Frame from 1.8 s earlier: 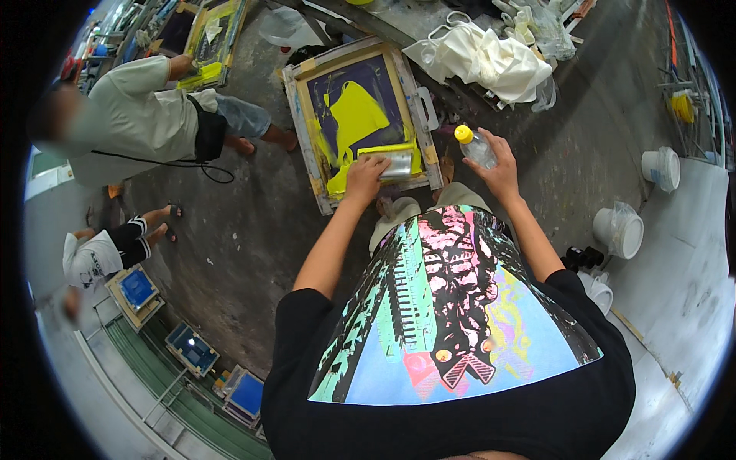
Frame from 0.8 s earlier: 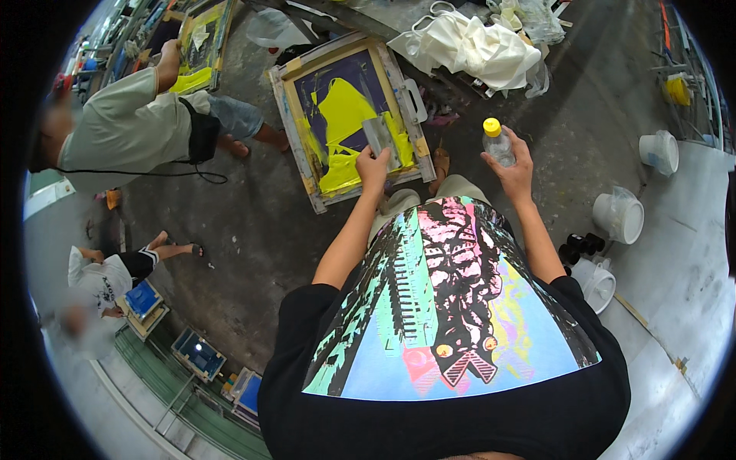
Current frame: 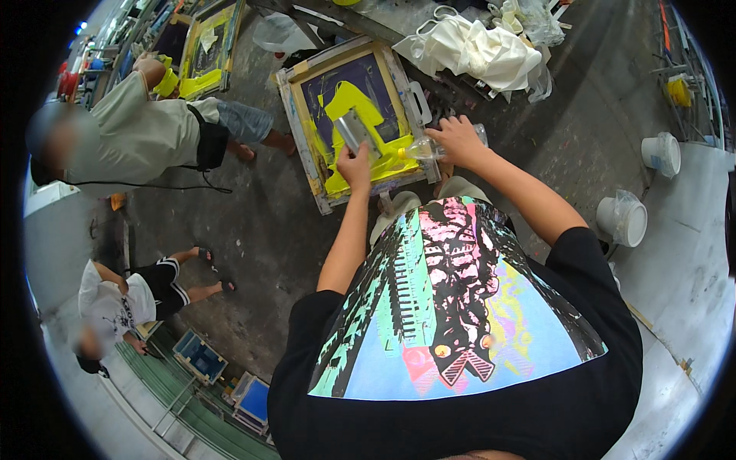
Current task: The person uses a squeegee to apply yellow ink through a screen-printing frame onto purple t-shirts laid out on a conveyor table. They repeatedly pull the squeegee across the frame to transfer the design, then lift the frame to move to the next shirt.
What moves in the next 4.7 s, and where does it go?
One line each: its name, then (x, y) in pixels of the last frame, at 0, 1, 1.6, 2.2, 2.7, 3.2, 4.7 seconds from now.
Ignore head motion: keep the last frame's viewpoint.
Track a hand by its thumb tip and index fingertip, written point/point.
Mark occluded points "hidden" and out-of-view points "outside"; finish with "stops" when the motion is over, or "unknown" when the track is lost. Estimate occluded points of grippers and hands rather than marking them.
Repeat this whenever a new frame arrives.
metal-handled squeegee: (357, 133) (382, 140) (339, 170) (388, 157) (325, 162) (375, 149) (390, 148)
clear plastic bottle with yellow cap: (439, 145) (440, 76) outside (408, 6) stops
left hand: (363, 143)/(359, 147) (387, 147)/(381, 149) (350, 178)/(341, 176) (379, 175)/(384, 157) (334, 178)/(329, 176) (377, 157)/(372, 160) (380, 167)/(386, 150)
right hand: (441, 156)/(428, 134) (430, 98)/(441, 57) (399, 3)/outside (455, 135)/(458, 126) (526, 208)/(531, 208) (495, 190)/(498, 187) (508, 200)/(511, 200)

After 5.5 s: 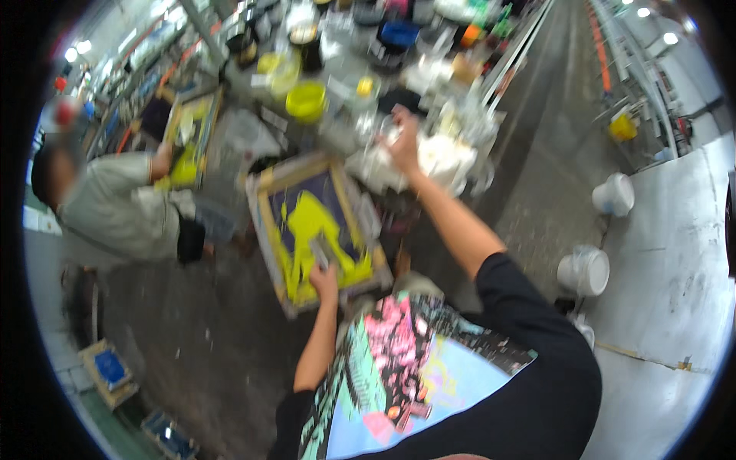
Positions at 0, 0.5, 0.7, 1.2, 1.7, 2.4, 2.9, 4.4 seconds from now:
metal-handled squeegee: (321, 254) (287, 277) (295, 277) (317, 264) (283, 275) (318, 275) (324, 286) (274, 259)
clear plastic bottle with yellow cap: (366, 112) (376, 121) (387, 174) (386, 271) (378, 264) (365, 135) (369, 126) hidden
left hand: (332, 267)/(327, 267) (300, 286)/(294, 286) (305, 288)/(300, 289) (327, 276)/(322, 279) (294, 284)/(287, 281) (323, 285)/(319, 284) (323, 300)/(319, 286) (289, 266)/(287, 272)
right hand: (376, 141)/(395, 115) (360, 130)/(385, 113) (372, 192)/(386, 166) (401, 280)/(387, 257) (384, 275)/(369, 259) (360, 151)/(374, 122) (360, 135)/(390, 109) (390, 230)/(394, 223)

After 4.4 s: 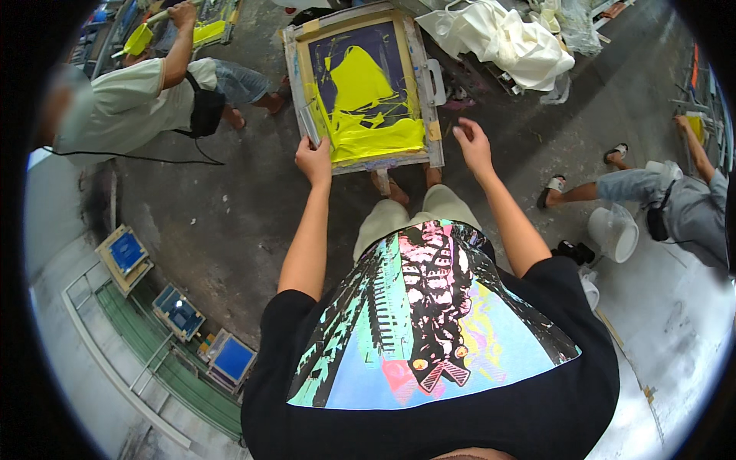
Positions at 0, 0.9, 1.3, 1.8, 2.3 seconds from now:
screen-printing frame with yellow ink: (361, 86) (326, 196) (270, 297) (211, 310) (144, 274)
metal-handled squeegee: (311, 127) (297, 254) (293, 339) (237, 345) (166, 311)
left hand: (326, 138)/(322, 143) (291, 259)/(292, 256) (289, 349)/(293, 343) (235, 353)/(240, 348) (161, 315)/(168, 312)
right hand: (455, 129)/(459, 121) (382, 167)/(385, 165) (277, 264)/(279, 254) (200, 286)/(201, 272) (131, 250)/(136, 240)

